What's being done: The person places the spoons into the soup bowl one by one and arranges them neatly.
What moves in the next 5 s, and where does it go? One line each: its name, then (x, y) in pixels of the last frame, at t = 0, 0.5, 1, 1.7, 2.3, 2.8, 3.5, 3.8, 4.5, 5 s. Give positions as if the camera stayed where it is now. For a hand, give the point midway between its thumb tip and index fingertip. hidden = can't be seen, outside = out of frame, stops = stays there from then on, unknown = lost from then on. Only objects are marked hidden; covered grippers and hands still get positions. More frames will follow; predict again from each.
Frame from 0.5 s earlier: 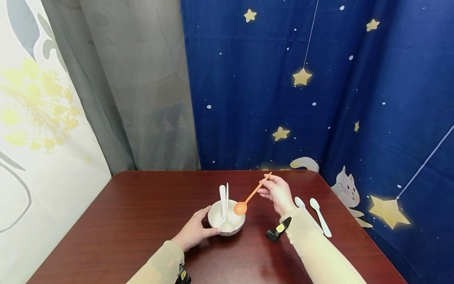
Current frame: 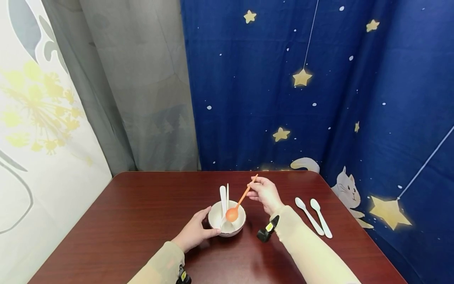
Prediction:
orange long-handled spoon: (241, 200) (236, 206) (234, 206) (231, 209) stops
right hand: (246, 182) (238, 188) (233, 190) (231, 193) (227, 195) (232, 195) (254, 201) (274, 207) (311, 218) (309, 224)

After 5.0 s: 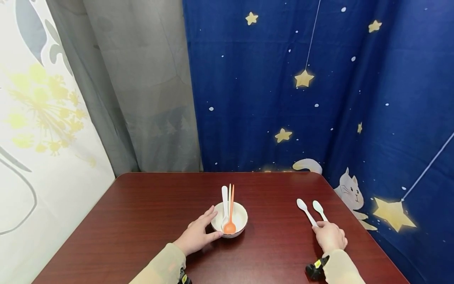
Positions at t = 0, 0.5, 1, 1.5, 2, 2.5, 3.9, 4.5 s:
pale blue plastic spoon: (311, 218) (307, 218) (302, 218) (302, 218) (300, 218) (298, 216) (272, 198) (243, 202)
right hand: (312, 226) (308, 227) (306, 226) (305, 229) (305, 230) (303, 225) (282, 187) (250, 184)

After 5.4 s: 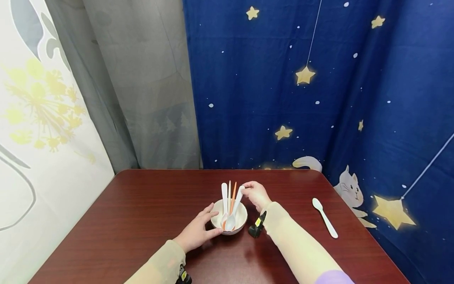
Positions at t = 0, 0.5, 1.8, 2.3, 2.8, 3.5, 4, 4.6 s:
right hand: (237, 190) (235, 192) (260, 195) (279, 199) (301, 203) (325, 213) (327, 219) (326, 226)

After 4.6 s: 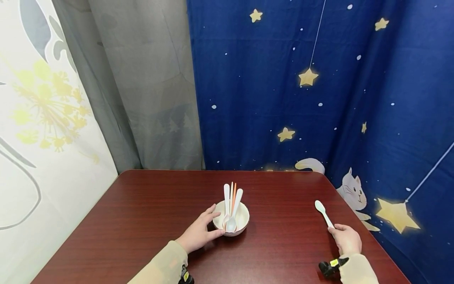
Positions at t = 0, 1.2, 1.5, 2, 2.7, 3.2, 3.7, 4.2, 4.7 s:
pale mint green plastic spoon: (327, 219) (327, 220) (327, 220) (325, 220) (322, 220) (318, 220) (316, 218) (317, 214) (319, 215)
right hand: (329, 229) (329, 233) (329, 234) (326, 235) (325, 236) (322, 233) (321, 228) (326, 220) (331, 216)

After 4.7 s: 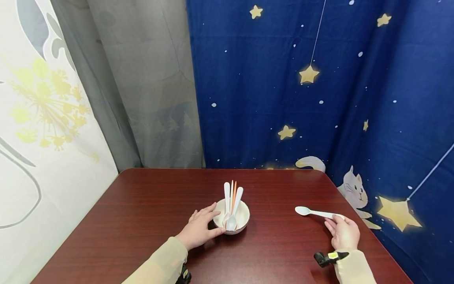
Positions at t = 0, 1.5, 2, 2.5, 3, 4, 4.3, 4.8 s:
pale mint green plastic spoon: (320, 214) (295, 206) (284, 199) (269, 196) (255, 200) (243, 208) stops
right hand: (332, 215) (308, 198) (296, 190) (280, 186) (265, 188) (250, 193) (248, 193) (244, 193)

